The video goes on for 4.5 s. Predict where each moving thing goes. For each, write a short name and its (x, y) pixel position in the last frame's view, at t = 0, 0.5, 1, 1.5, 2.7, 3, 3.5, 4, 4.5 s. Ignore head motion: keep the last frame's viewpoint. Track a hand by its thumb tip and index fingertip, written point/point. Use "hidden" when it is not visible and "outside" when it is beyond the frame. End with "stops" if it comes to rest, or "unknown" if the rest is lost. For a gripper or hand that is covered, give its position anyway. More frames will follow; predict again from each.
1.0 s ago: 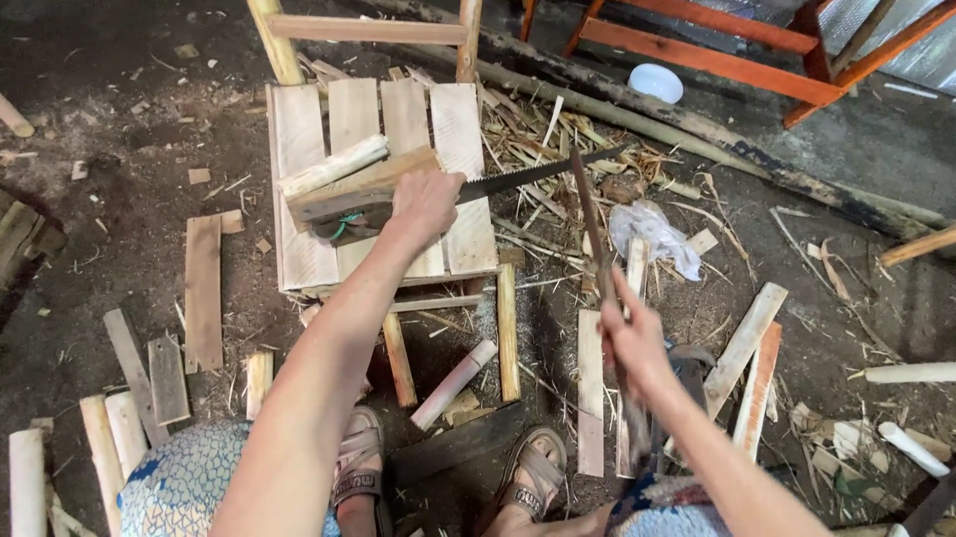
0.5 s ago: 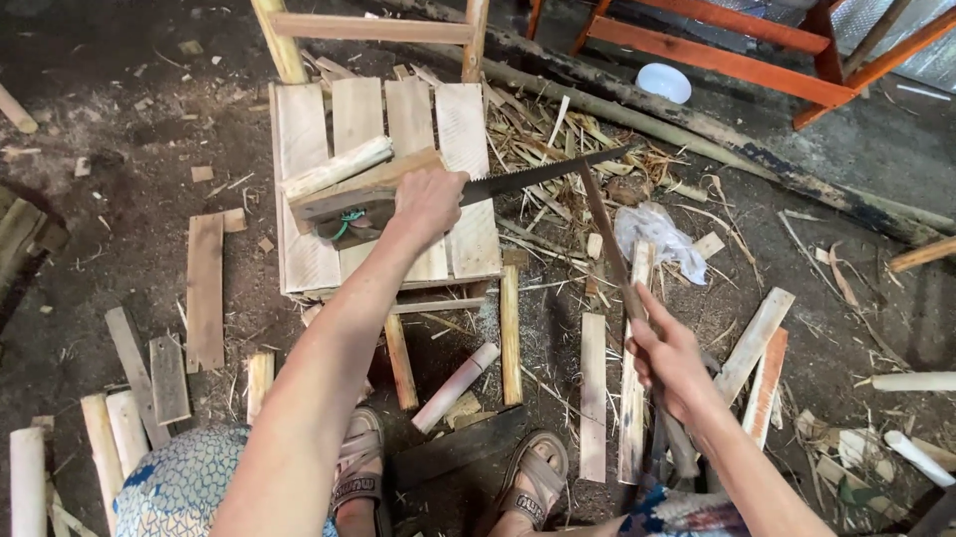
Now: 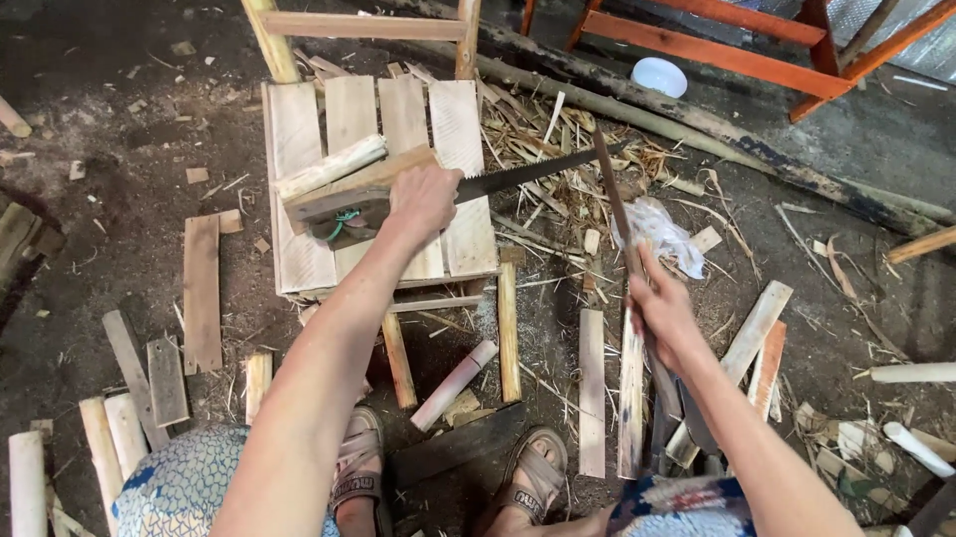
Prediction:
long metal file with wooden handle: (633, 265) (621, 244) (626, 269) (613, 318) (607, 254) (614, 277) (604, 246) (617, 264) (654, 299)
left hand: (447, 203)/(447, 200) (447, 205)/(449, 203) (455, 207)/(455, 209) (440, 193)/(451, 199) (450, 204)/(449, 205) (451, 201)/(450, 200) (447, 204)/(447, 200) (445, 201)/(447, 198) (428, 190)/(445, 197)
right hand: (632, 279)/(641, 245) (621, 255)/(631, 223) (624, 288)/(638, 255) (601, 337)/(615, 297) (604, 262)/(615, 228) (608, 289)/(620, 253) (606, 259)/(614, 224) (610, 282)/(619, 246) (648, 316)/(664, 273)

